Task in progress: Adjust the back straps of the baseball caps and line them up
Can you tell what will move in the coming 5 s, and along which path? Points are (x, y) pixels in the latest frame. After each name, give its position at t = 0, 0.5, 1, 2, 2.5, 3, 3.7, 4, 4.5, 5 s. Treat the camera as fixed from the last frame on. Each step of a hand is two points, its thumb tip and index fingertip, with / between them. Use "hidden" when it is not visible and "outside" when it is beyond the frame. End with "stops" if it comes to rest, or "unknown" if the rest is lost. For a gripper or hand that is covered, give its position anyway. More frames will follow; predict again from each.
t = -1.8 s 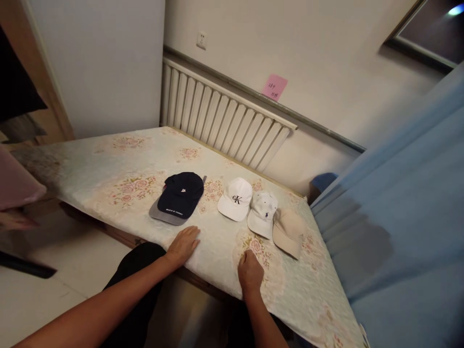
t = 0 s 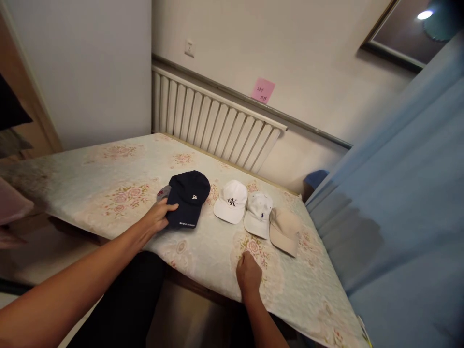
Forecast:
navy baseball cap: (188, 197) (205, 233) (203, 246) stops
left hand: (181, 207)/(181, 198) (199, 254)/(200, 230) (195, 247)/(201, 246) stops

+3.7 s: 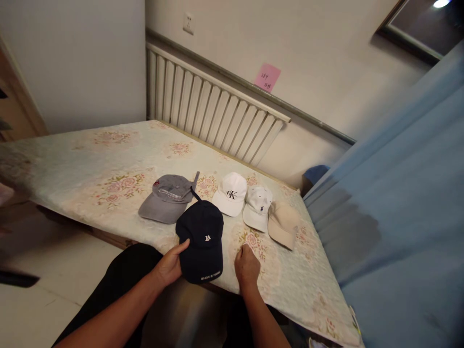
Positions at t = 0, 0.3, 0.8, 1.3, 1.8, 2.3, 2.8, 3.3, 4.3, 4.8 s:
navy baseball cap: (201, 239) (201, 239) (201, 239) (201, 239) (201, 239) (201, 239) (203, 239) (216, 236) (221, 224) (220, 221)
left hand: (192, 241)/(198, 238) (192, 240)/(198, 238) (192, 241)/(198, 237) (193, 240)/(200, 238) (193, 240)/(199, 238) (194, 241)/(199, 237) (196, 241)/(200, 234) (212, 234)/(221, 234) (218, 224)/(226, 220) (214, 212)/(221, 212)
right hand: (244, 251)/(243, 253) (244, 250)/(243, 253) (243, 250)/(243, 253) (244, 250)/(243, 253) (243, 250)/(243, 253) (243, 250)/(242, 253) (243, 250)/(243, 253) (244, 249)/(242, 253) (242, 250)/(241, 252) (234, 256)/(223, 265)

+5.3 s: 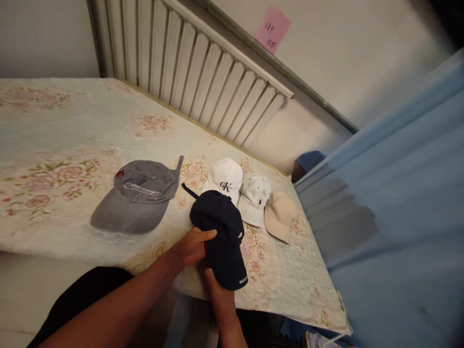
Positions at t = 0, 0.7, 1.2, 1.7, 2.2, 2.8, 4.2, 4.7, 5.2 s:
navy baseball cap: (220, 232) (226, 225) (233, 234) (235, 235) (241, 238) (240, 247) (241, 237) (243, 232) (241, 227)
left hand: (217, 233)/(225, 229) (207, 214)/(222, 213) (216, 229)/(231, 228) (210, 218)/(220, 213) (212, 221)/(220, 219) (208, 215)/(222, 218) unknown
right hand: (208, 271)/(219, 254) (235, 251)/(231, 243) unknown

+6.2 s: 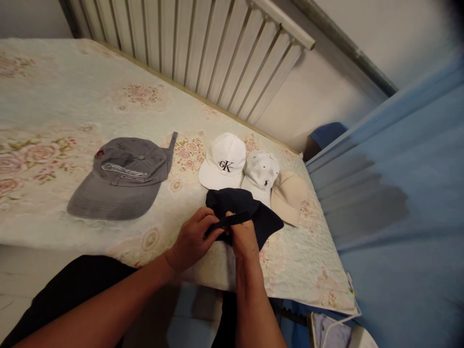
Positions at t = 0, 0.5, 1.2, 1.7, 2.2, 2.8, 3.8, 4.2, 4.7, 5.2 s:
left hand: (218, 228)/(220, 227) (213, 224)/(217, 225) (223, 198)/(223, 222) (222, 228)/(224, 234) (218, 221)/(214, 228) stops
right hand: (227, 213)/(226, 219) (225, 217)/(230, 225) (232, 212)/(235, 219) (231, 212)/(231, 219) (231, 214)/(232, 220) (229, 214)/(233, 213) (225, 216)/(230, 218) (225, 215)/(230, 212) (224, 217)/(230, 210) (225, 215)/(231, 213)

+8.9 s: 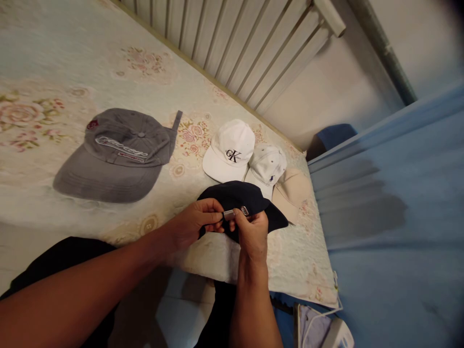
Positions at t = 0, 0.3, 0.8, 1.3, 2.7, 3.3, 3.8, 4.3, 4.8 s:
right hand: (233, 208)/(239, 211) (233, 207)/(238, 211) (234, 206)/(241, 212) (232, 208)/(240, 212) (224, 213)/(235, 206) (231, 211)/(234, 212) stops

